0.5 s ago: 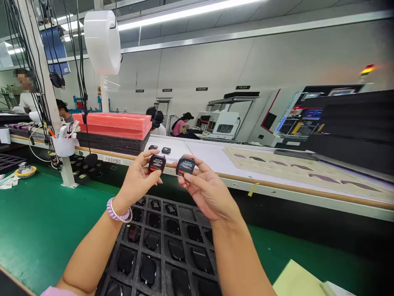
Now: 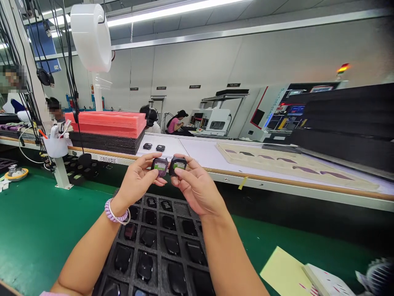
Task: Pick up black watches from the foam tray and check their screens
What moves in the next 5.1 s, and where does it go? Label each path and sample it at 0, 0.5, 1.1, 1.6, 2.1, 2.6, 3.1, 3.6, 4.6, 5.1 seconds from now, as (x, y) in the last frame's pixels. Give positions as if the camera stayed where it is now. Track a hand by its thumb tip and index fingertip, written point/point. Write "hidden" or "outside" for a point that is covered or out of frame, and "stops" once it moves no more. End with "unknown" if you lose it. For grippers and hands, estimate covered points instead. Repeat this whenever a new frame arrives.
black square smartwatch: (159, 167) (160, 160) (171, 131) (174, 125) (170, 129) (162, 134) (158, 155) (155, 165) (139, 159) (131, 155)
black square smartwatch: (178, 167) (178, 160) (197, 128) (199, 127) (193, 132) (184, 137) (177, 157) (171, 167) hidden hidden
left hand: (162, 170)/(162, 155) (159, 162)/(163, 150) (168, 134)/(173, 117) (176, 139)/(173, 109) (176, 143)/(172, 113) (171, 145)/(164, 119) (166, 165)/(159, 139) (164, 169)/(158, 152) (136, 167)/(137, 152) unknown
right hand: (173, 169)/(175, 156) (173, 164)/(175, 150) (206, 111)/(197, 113) (203, 140)/(198, 115) (198, 148)/(191, 119) (184, 150)/(182, 124) (179, 171)/(176, 145) (172, 170)/(170, 156) unknown

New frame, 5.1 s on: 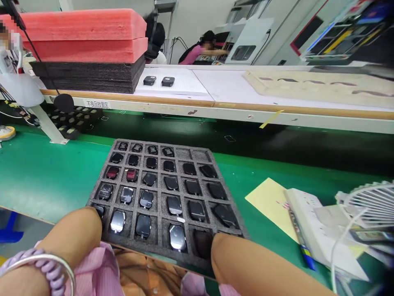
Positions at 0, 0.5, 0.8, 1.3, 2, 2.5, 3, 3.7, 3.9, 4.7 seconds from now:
black square smartwatch: (110, 58) (95, 52) (189, 132) (183, 149) (186, 150) stops
black square smartwatch: hidden hidden (257, 126) (233, 143) (219, 146) (226, 143) (215, 152) (209, 153) stops

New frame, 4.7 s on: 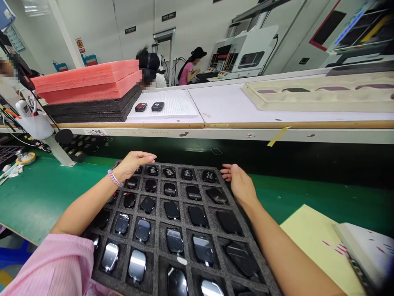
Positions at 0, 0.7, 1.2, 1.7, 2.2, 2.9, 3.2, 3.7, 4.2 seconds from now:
left hand: (157, 158)/(155, 157) (168, 173)/(165, 172) (166, 179)/(165, 178) (159, 176)/(157, 174) (155, 173)/(154, 174) (168, 194)/(169, 194) (161, 185)/(160, 189) (165, 192)/(161, 197) (163, 188)/(157, 191)
right hand: (233, 164)/(220, 166) (200, 167)/(195, 165) (181, 187)/(178, 190) (180, 185)/(179, 187) (183, 179)/(180, 181) (177, 187)/(181, 193) (175, 186)/(177, 190) (175, 188)/(180, 191) (181, 189)/(185, 191)

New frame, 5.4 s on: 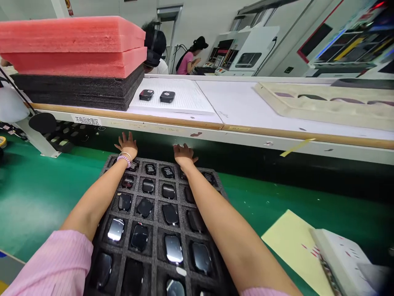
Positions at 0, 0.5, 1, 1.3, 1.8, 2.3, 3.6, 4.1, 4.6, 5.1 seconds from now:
black square smartwatch: (108, 181) (108, 181) (106, 176) (126, 182) (141, 192) (140, 194) (141, 196) stops
black square smartwatch: (127, 182) (127, 182) (123, 181) (143, 190) (158, 206) (153, 214) (155, 218) stops
left hand: (135, 143)/(131, 136) (117, 161)/(116, 160) (112, 178)/(107, 174) (139, 182)/(133, 180) (146, 197)/(147, 184) (146, 201)/(145, 181) (145, 203)/(147, 184) stops
right hand: (175, 148)/(174, 148) (164, 155)/(161, 148) (122, 182)/(125, 176) (139, 187)/(140, 186) (160, 207)/(154, 187) (160, 215)/(151, 193) (162, 221)/(151, 196) stops

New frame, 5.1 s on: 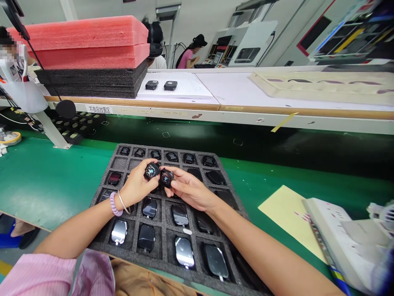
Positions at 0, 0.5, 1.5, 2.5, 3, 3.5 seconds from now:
right hand: (171, 183)/(160, 169) (172, 173)/(163, 165) (171, 175)/(167, 166) (170, 179)/(167, 166) (170, 175)/(168, 168) (171, 180)/(168, 167)

